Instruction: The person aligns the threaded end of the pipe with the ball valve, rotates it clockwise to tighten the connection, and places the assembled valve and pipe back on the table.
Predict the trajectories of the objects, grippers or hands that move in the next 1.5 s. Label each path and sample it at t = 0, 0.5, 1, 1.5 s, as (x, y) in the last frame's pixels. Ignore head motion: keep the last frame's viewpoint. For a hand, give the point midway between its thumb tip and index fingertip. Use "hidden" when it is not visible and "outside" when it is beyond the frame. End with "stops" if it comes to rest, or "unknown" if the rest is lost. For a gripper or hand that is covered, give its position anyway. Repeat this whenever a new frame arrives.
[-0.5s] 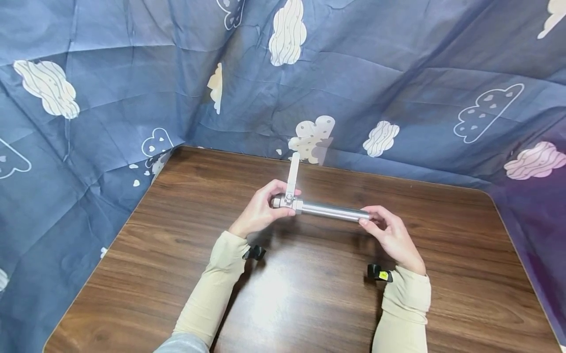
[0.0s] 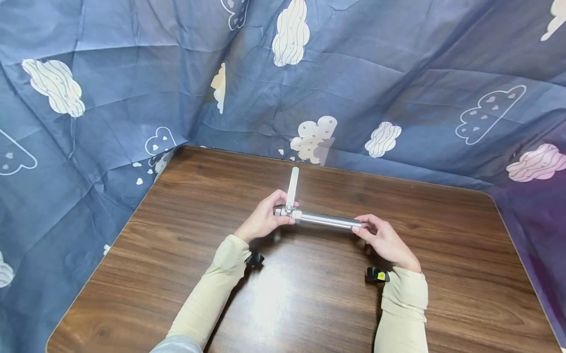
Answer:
steel pipe with white-handled ball valve: (317, 219) (319, 227) stops

